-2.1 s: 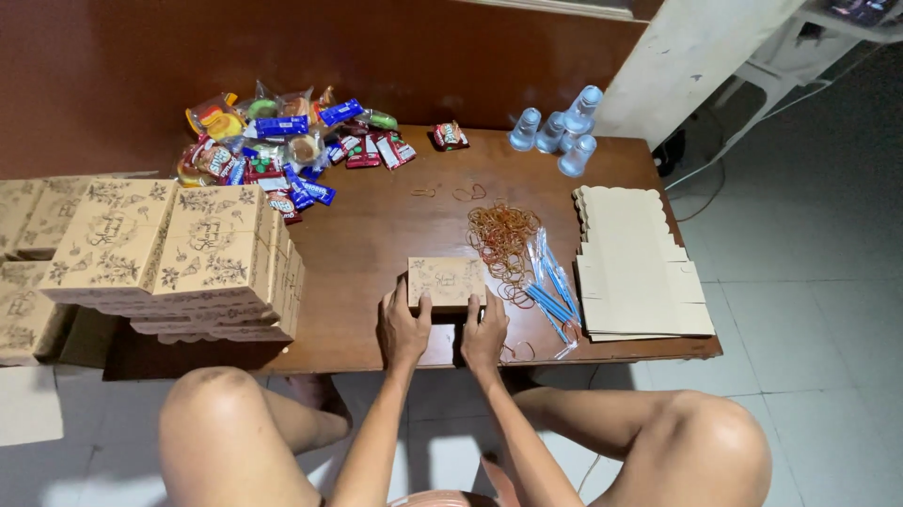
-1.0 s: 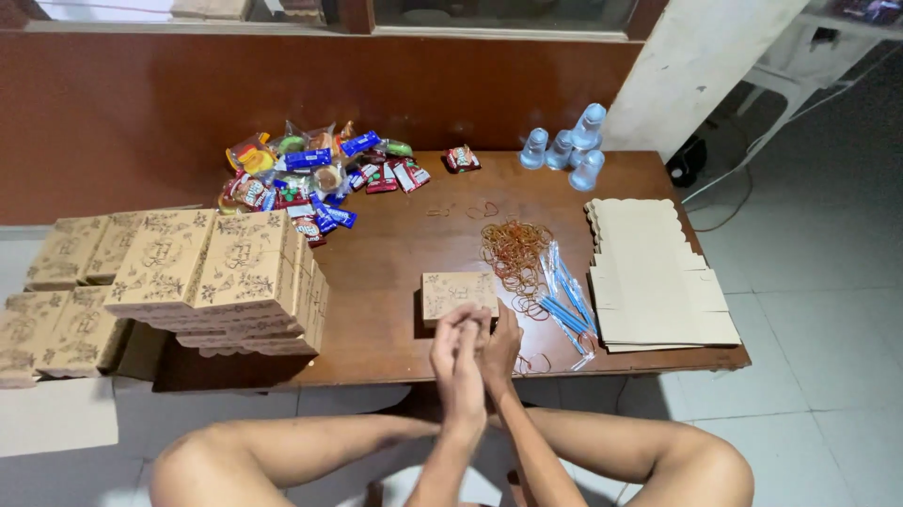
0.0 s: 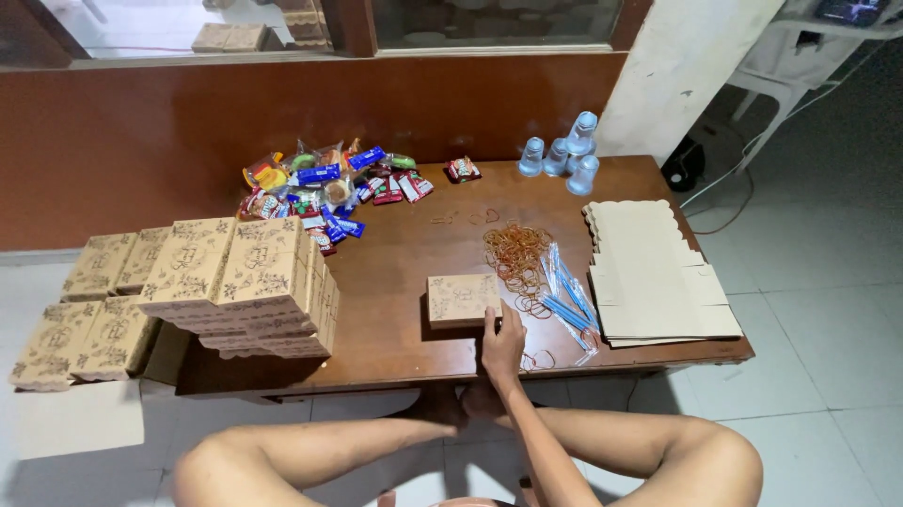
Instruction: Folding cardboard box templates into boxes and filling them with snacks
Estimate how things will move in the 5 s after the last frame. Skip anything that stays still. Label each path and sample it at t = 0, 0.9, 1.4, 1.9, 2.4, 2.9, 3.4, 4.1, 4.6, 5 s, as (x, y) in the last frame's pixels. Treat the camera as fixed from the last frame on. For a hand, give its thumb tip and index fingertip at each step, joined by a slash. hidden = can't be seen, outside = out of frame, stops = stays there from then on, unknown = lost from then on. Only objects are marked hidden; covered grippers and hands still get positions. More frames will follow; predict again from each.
printed kraft snack box: (463, 299) (459, 311) (456, 337) (467, 344) (457, 346) (498, 368) (460, 386) (455, 374) (472, 396) (463, 418)
rubber band: hidden hidden hidden hidden hidden hidden (526, 350) (524, 319) (480, 328) (495, 357)
right hand: (490, 308)/(498, 301) (489, 316)/(485, 313) (486, 333)/(484, 333) (498, 340)/(492, 351) (491, 344)/(507, 326) (507, 353)/(508, 337) (510, 349)/(520, 345) (520, 324)/(521, 321) (486, 328)/(480, 333) (493, 355)/(494, 362)

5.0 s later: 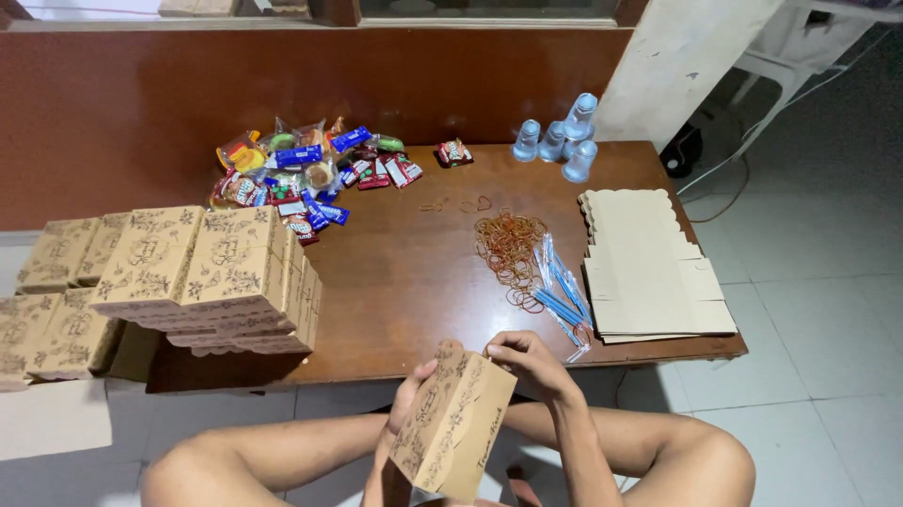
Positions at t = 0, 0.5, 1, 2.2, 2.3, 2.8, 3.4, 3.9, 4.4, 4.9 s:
printed kraft snack box: (453, 420) (469, 441) (458, 438) (453, 424) (456, 430) (439, 426) (433, 394) (462, 386) (463, 378) (497, 356)
rubber band: (487, 353) (489, 369) (469, 377) (480, 364) (492, 354) (463, 384) (446, 378) (459, 359) (458, 357) (496, 339)
left hand: (441, 361)/(475, 367) (482, 399)/(490, 397) (462, 395)/(457, 350) (450, 379)/(450, 337) (459, 388)/(453, 339) (449, 371)/(439, 353) (418, 347)/(387, 330) (425, 338)/(390, 313) (405, 339)/(444, 335) (489, 370)/(468, 339)
right hand: (485, 352)/(486, 359) (486, 361)/(491, 376) (466, 375)/(493, 373) (478, 357)/(488, 375) (486, 348)/(495, 370) (466, 382)/(498, 400) (456, 397)/(481, 395) (479, 389)/(484, 378) (485, 384)/(496, 377) (514, 363)/(522, 358)

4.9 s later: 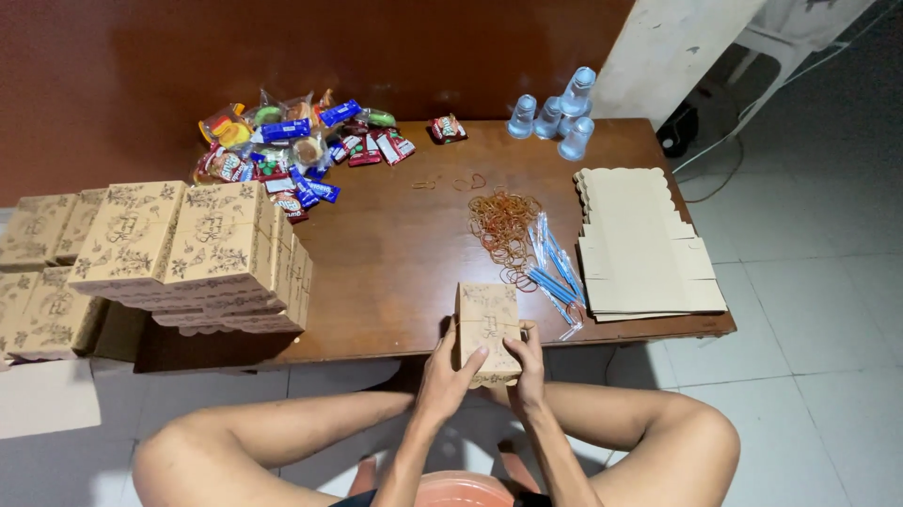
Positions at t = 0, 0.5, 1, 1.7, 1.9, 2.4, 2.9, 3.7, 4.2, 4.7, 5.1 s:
printed kraft snack box: (488, 332) (448, 311) (443, 308) (440, 301) (440, 299) (436, 304) (438, 301) (441, 296) stops
rubber band: (488, 315) (447, 298) (443, 299) (440, 292) (439, 290) (436, 293) (438, 288) stops
left hand: (480, 346)/(459, 316) (436, 338)/(420, 323) (451, 357)/(450, 330) (452, 349)/(456, 339) (453, 350)/(455, 341) (418, 332)/(405, 318) (410, 344)/(394, 328) (430, 349)/(420, 333) (426, 344)/(409, 338) (425, 341)/(417, 338) (442, 334)/(416, 297)
right hand: (505, 340)/(513, 335) (480, 310)/(476, 302) (471, 355)/(472, 345) (465, 345)/(466, 339) (466, 344)/(466, 336) (465, 335)/(465, 336) (462, 332)/(469, 325) (461, 331)/(468, 328) (460, 331)/(466, 330) (476, 320)/(475, 325) (465, 319)/(469, 324)

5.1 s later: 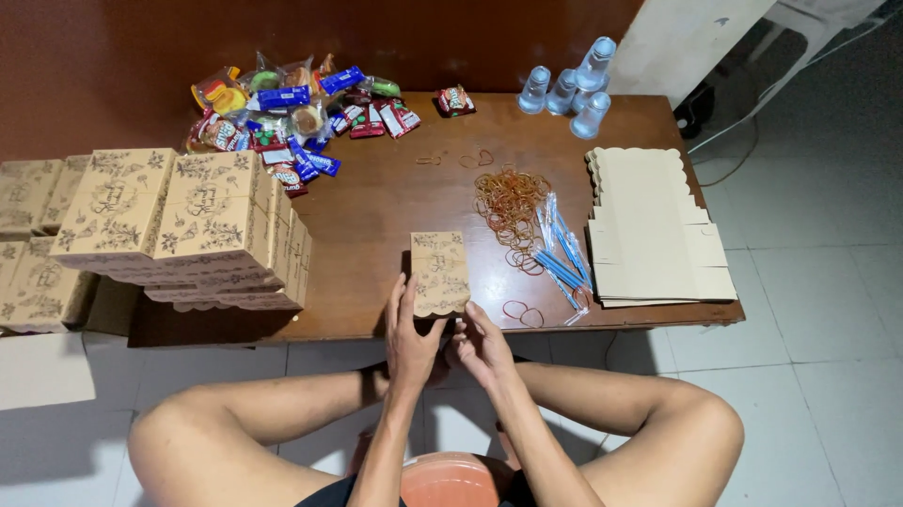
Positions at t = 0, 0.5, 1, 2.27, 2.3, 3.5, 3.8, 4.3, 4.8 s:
left hand: (442, 316)/(416, 277) (432, 324)/(429, 288) (421, 297)/(405, 278) (422, 314)/(415, 270) (422, 314)/(415, 269) (452, 298)/(410, 271) (441, 265)/(411, 259) (431, 285)/(412, 281) (437, 297)/(421, 292)
right hand: (466, 300)/(470, 305) (466, 312)/(470, 308) (477, 306)/(480, 293) (466, 310)/(462, 280) (466, 309)/(463, 279) (458, 310)/(466, 278) (458, 309)/(466, 277) (462, 310)/(487, 275) (455, 294)/(468, 288)

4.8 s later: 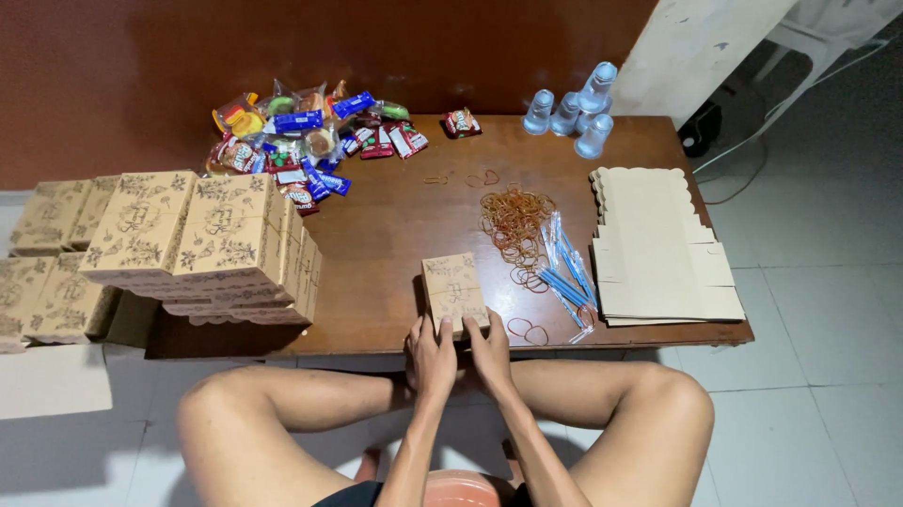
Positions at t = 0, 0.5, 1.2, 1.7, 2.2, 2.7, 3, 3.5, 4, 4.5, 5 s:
printed kraft snack box: (454, 293) (424, 319) (346, 282) (339, 277) stops
rubber band: (453, 287) (424, 312) (348, 274) (340, 268) (338, 276) stops
left hand: (444, 316)/(429, 311) (411, 344)/(397, 334) (330, 301)/(303, 335) (319, 305)/(300, 331) (415, 345)/(409, 329) (450, 358)/(443, 326) stops
right hand: (462, 312)/(475, 307) (445, 334)/(447, 327) (436, 341)/(430, 332) (436, 342)/(429, 334) (437, 342)/(430, 335) (543, 300)/(543, 285) (620, 323)/(630, 273) (638, 302)/(631, 297) (635, 306)/(635, 298) (651, 292)/(652, 286) (651, 306)/(647, 284)

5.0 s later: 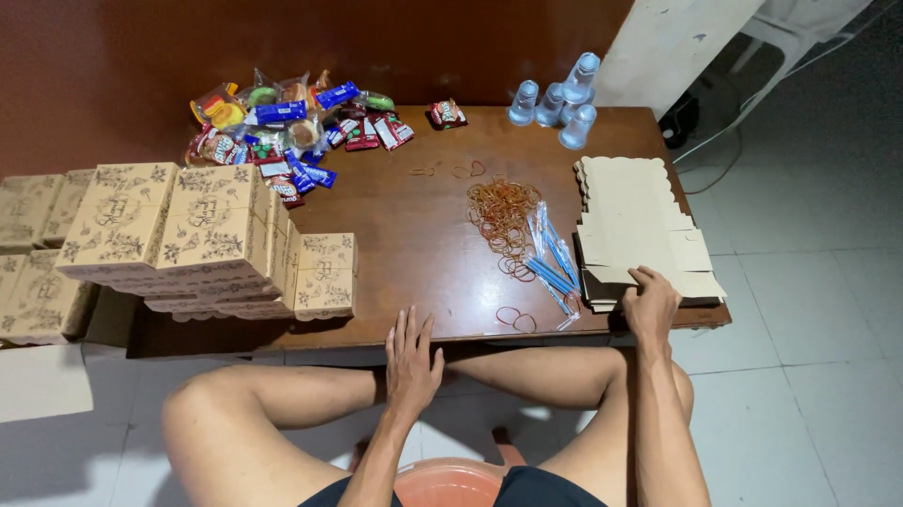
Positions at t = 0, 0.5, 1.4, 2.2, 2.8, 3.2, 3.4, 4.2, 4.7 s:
flat cardboard box template: (643, 231) (672, 216) (775, 195) (478, 250) (474, 254) (475, 252) (475, 252) (476, 259) (471, 262)
left hand: (439, 349)/(432, 318) (438, 349)/(432, 317) (438, 350)/(433, 315) (436, 356)/(426, 320) (437, 350)/(430, 326) (437, 349)/(430, 333) (438, 349)/(430, 335) (433, 339)/(418, 310) (422, 317)/(422, 311)
right hand: (634, 291)/(630, 271) (680, 265)/(678, 249) (802, 245)/(795, 249) (486, 304)/(474, 300) (453, 335)/(456, 306) (453, 332)/(456, 306) (453, 331)/(457, 306) (448, 330)/(453, 316) (469, 327)/(473, 320)

